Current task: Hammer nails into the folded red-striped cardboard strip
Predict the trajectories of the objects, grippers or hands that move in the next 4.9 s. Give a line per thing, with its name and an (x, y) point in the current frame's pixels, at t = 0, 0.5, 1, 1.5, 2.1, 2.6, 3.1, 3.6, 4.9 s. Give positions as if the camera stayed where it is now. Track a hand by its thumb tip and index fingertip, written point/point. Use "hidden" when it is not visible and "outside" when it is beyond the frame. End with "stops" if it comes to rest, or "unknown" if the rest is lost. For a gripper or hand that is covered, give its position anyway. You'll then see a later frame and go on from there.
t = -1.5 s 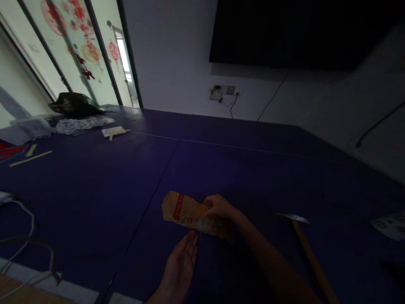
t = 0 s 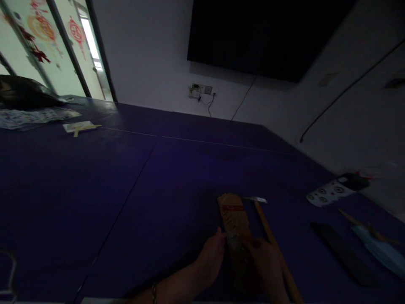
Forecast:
folded red-striped cardboard strip: (239, 238) (242, 241) (242, 241) (242, 241) (244, 230) (245, 226) (238, 221) stops
wooden-handled hammer: (271, 236) (271, 236) (263, 222) (260, 218) stops
left hand: (221, 229)/(235, 231) (222, 232)/(237, 236) (222, 235)/(232, 235) (222, 234)/(235, 236) (224, 222)/(238, 225) (226, 215)/(240, 220) (203, 216)/(214, 221) (167, 254)/(180, 229) (168, 246)/(180, 229)
right hand: (246, 240)/(247, 246) (260, 240)/(259, 240) (259, 218)/(257, 217) (256, 237)/(254, 232) unknown

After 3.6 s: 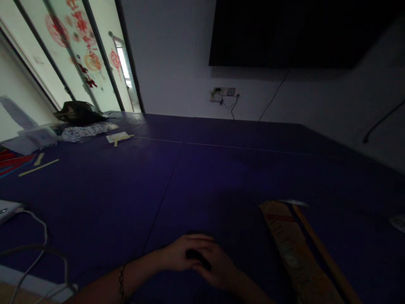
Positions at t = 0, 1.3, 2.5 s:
left hand: (205, 272)/(216, 246) (203, 262)/(215, 245) (203, 255)/(216, 244)
right hand: (195, 273)/(188, 249) (195, 266)/(185, 251) (196, 265)/(185, 250)

